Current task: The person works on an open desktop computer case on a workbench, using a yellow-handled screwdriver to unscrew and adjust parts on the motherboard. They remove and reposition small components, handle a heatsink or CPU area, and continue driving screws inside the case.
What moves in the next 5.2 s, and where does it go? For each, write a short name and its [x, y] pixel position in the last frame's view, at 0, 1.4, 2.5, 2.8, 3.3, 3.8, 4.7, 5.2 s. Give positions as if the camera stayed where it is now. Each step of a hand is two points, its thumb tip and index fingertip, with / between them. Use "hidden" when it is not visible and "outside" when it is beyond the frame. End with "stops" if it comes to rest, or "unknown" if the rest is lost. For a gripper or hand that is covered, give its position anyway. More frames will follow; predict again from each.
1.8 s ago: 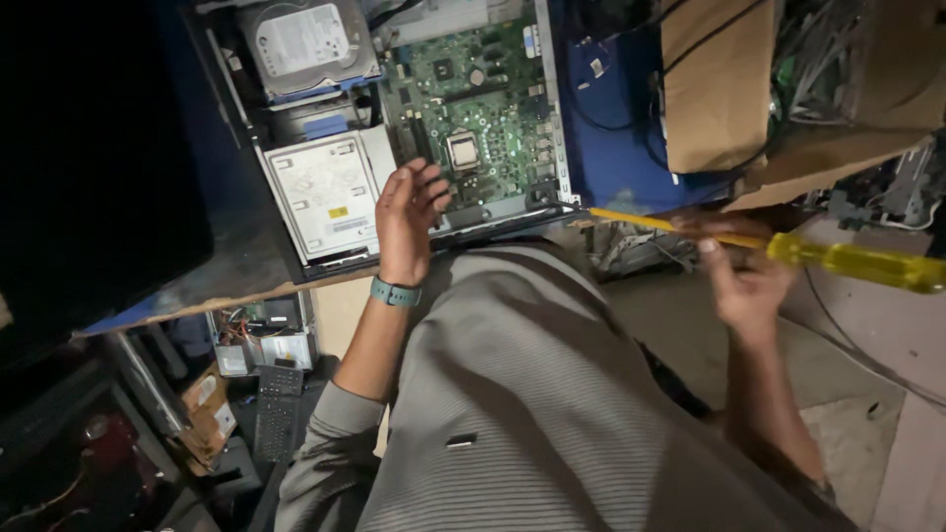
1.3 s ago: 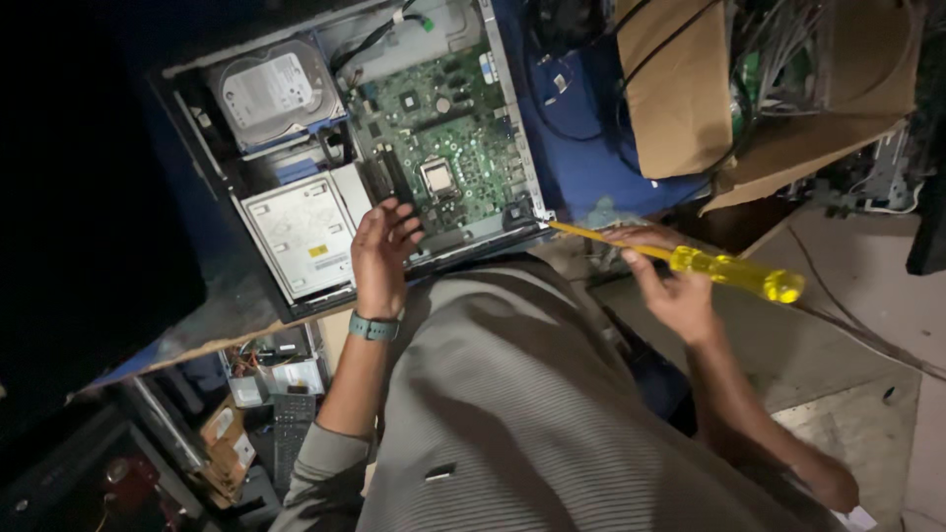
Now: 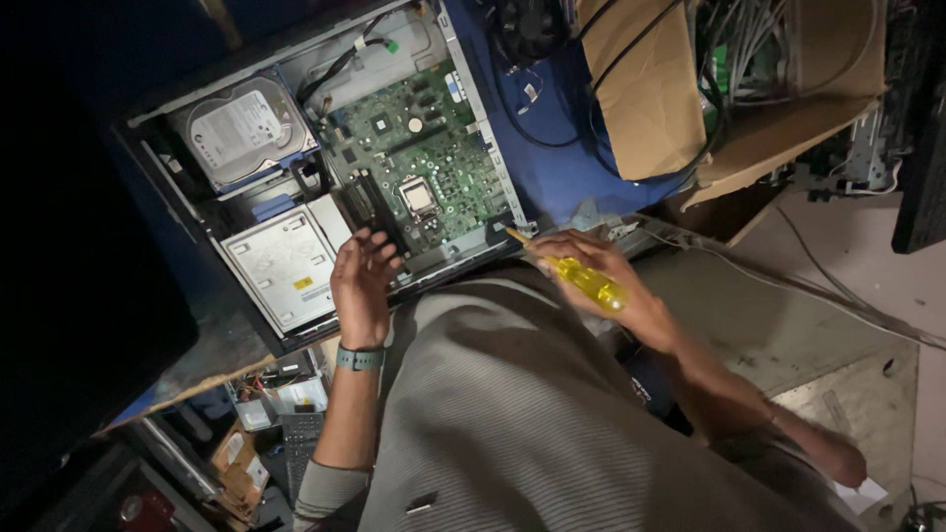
yellow-handled screwdriver: [569, 270] [572, 266] [569, 268] [566, 267] [573, 268] [588, 269] [731, 266] [731, 261]
left hand: [351, 246]/[365, 233] [356, 246]/[371, 234] [358, 247]/[371, 237] [362, 245]/[376, 236] [445, 242]/[452, 221] [479, 234]/[490, 216] [471, 239]/[488, 215] [476, 232]/[488, 218]
right hand: [542, 262]/[538, 252] [548, 261]/[542, 249] [548, 265]/[542, 253] [547, 267]/[543, 254] [551, 264]/[547, 254] [559, 260]/[556, 252] [666, 252]/[666, 240] [679, 243]/[682, 232]

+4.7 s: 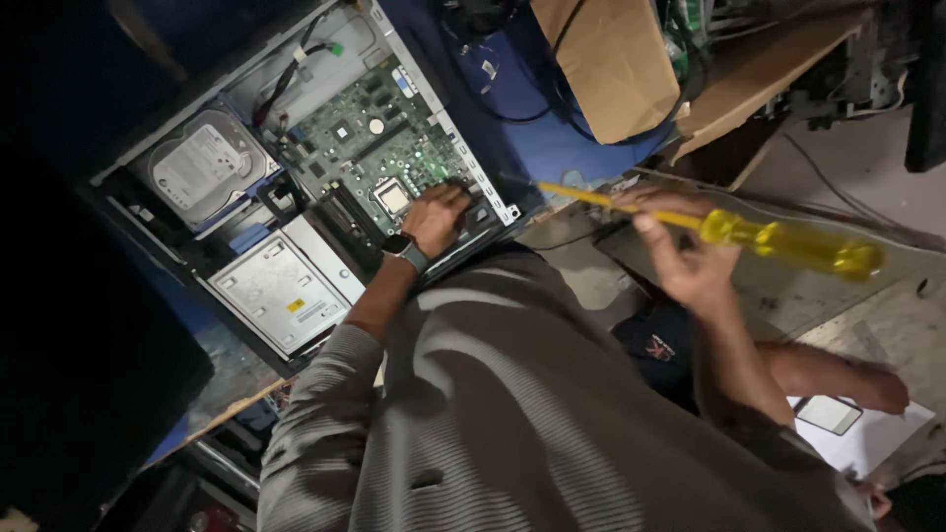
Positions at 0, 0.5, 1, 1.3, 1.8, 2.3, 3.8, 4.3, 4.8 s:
yellow-handled screwdriver: [702, 225] [702, 218] [695, 224] [703, 219] [679, 241] [705, 325] [585, 104] [604, 88] [601, 74]
left hand: [455, 225]/[467, 198] [457, 217]/[467, 202] [459, 226]/[466, 200] [461, 222]/[471, 198] [466, 200]/[477, 184] [469, 187]/[483, 169] [466, 202]/[475, 191] [476, 203]/[483, 183] [475, 191]/[480, 177]
right hand: [633, 219]/[632, 207] [646, 207]/[647, 196] [639, 210]/[643, 199] [648, 206]/[647, 196] [637, 235]/[635, 224] [666, 311]/[664, 303] [537, 125]/[534, 113] [558, 106]/[555, 95] [561, 92]/[559, 75]

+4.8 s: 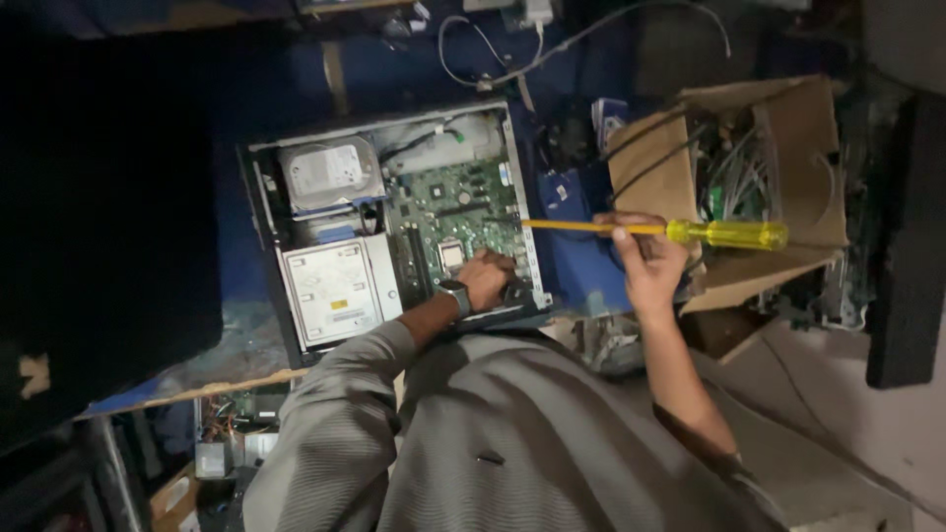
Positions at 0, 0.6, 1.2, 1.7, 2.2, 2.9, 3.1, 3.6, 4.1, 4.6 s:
yellow-handled screwdriver: [650, 229] [634, 209] [642, 218] [643, 215] [640, 211] [535, 162] [478, 152] [461, 164] stops
left hand: [503, 293]/[511, 283] [506, 293]/[520, 278] [506, 294]/[519, 277] [507, 291]/[520, 280] [506, 300]/[526, 281] [410, 225]/[415, 210] [345, 206]/[344, 186] [350, 225]/[339, 201] [356, 227]/[347, 203] [355, 224]/[349, 204]
right hand: [617, 231]/[619, 219] [598, 211]/[598, 201] [610, 220]/[610, 208] [609, 218]/[611, 208] [604, 215]/[604, 205] [507, 175]/[498, 169] [458, 164]/[451, 161] [447, 178]/[438, 172] stops

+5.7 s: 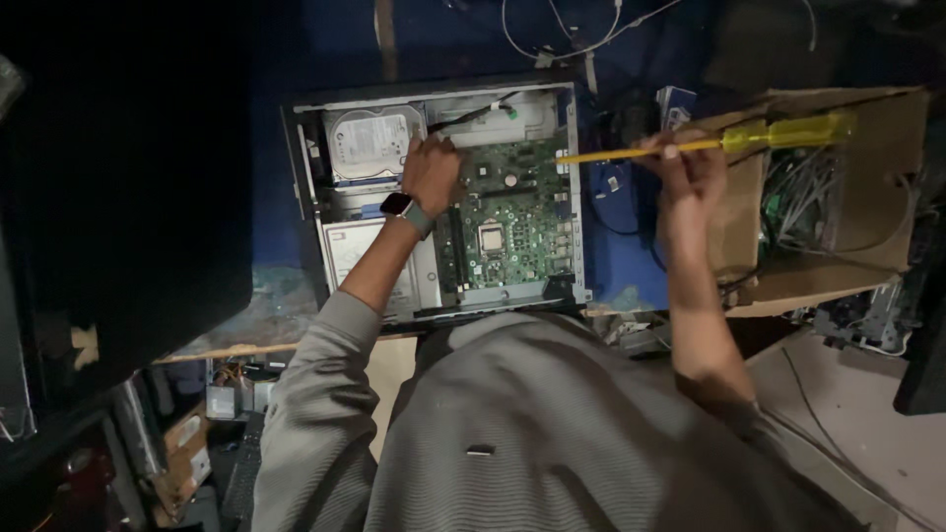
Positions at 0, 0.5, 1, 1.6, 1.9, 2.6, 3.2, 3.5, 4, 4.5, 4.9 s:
yellow-handled screwdriver: [709, 143] [509, 118] [336, 181] [349, 146] [351, 153] stops
left hand: [463, 177]/[468, 164] [471, 220]/[485, 235] [347, 271]/[372, 284] [351, 233]/[369, 249] [354, 239]/[374, 253] stops
right hand: [667, 146]/[675, 139] [502, 153]/[485, 152] [471, 186]/[460, 174] [474, 143]/[466, 133] [471, 146]/[465, 136] [462, 157]/[457, 151] [467, 157]/[463, 150] [457, 158]/[457, 150] [457, 160]/[457, 146] [465, 157]/[465, 150] [471, 149]/[468, 142]

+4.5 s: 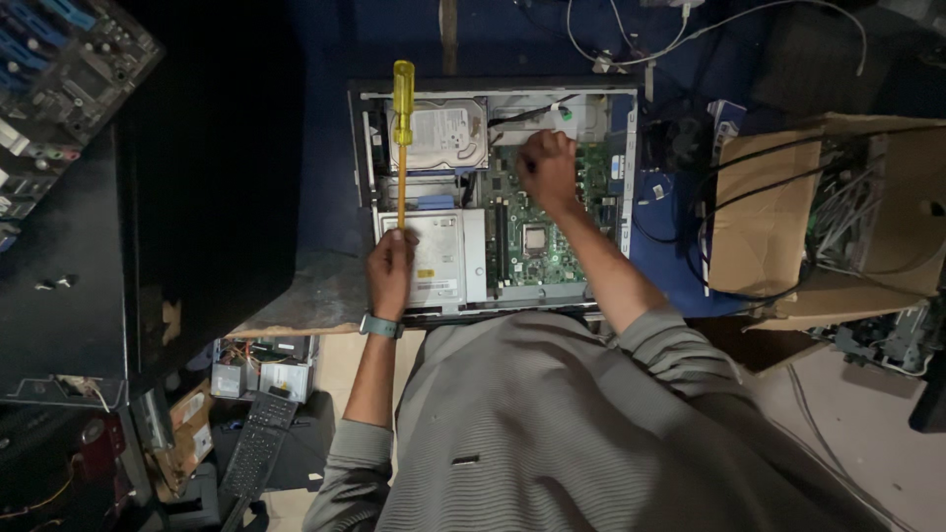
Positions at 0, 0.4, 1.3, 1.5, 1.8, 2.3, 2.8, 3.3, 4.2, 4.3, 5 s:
yellow-handled screwdriver: [402, 145] [405, 144] [405, 147] [405, 147] [406, 146] [407, 146] [408, 146] [407, 146] [410, 140] [436, 138] [641, 131]
left hand: [398, 233]/[416, 245] [400, 232]/[417, 245] [399, 234]/[416, 246] [399, 234]/[416, 246] [400, 232]/[417, 246] [401, 234]/[417, 247] [401, 234]/[417, 247] [402, 232]/[418, 245] [402, 228]/[419, 237] [420, 235]/[432, 234] [394, 210]/[366, 184]
right hand: [514, 154]/[515, 147] [521, 147]/[519, 139] [509, 161]/[504, 150] [507, 157]/[506, 148] [509, 154]/[508, 146] [510, 151]/[510, 146] [508, 152]/[509, 148] [516, 167]/[510, 158] [532, 157]/[533, 143] [550, 169]/[550, 151] [668, 132]/[715, 88]

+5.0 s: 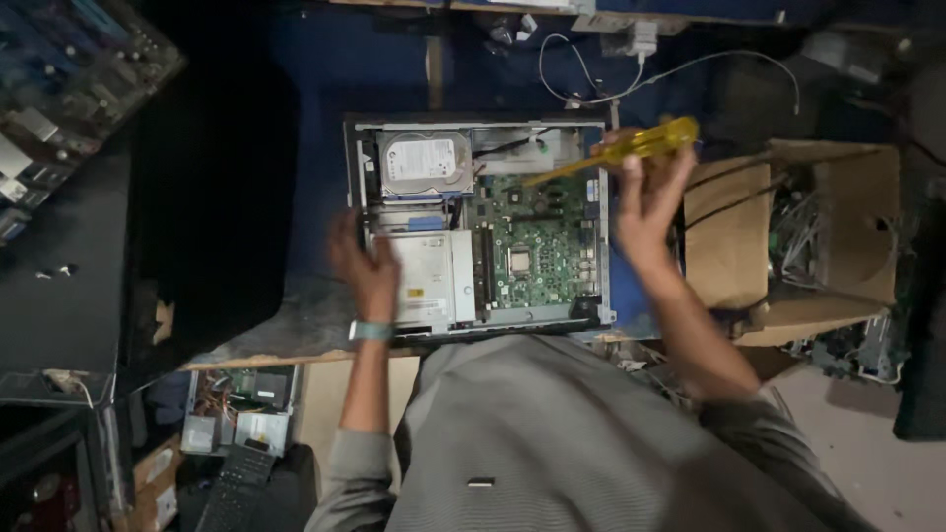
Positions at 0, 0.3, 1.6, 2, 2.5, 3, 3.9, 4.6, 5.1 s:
yellow-handled screwdriver: [609, 155] [567, 154] [557, 159] [554, 159] [555, 157] [647, 155] [402, 201] [419, 198] [426, 197]
left hand: [382, 238]/[357, 214] [379, 250]/[351, 229] [382, 250]/[351, 228] [383, 252]/[351, 228] [384, 251]/[351, 229] [463, 231]/[454, 200] [408, 272]/[412, 282] [420, 268]/[425, 278] [423, 269]/[428, 280]
right hand: [632, 155]/[669, 115] [585, 156]/[608, 125] [566, 161]/[582, 134] [563, 163]/[578, 133] [563, 160]/[581, 131] [686, 151]/[739, 116] [500, 199]/[497, 192] [496, 184]/[494, 178] [491, 174]/[495, 176]

